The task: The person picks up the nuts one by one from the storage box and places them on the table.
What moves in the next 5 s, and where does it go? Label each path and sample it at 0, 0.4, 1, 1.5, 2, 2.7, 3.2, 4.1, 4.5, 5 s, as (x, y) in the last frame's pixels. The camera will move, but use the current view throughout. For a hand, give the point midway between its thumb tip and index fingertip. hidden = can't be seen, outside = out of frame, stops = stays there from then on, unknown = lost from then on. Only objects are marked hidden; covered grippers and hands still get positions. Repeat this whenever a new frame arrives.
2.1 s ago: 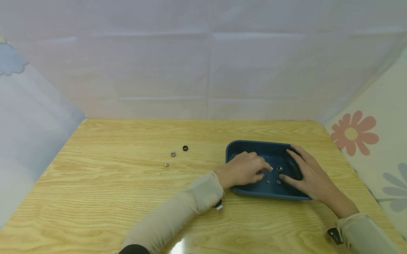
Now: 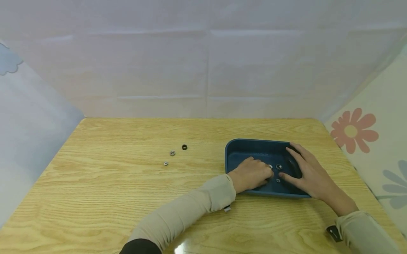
left hand: (273, 184) (272, 183) (271, 180) (272, 180) (275, 179) (275, 180) (275, 180) (271, 175) (266, 172) unknown

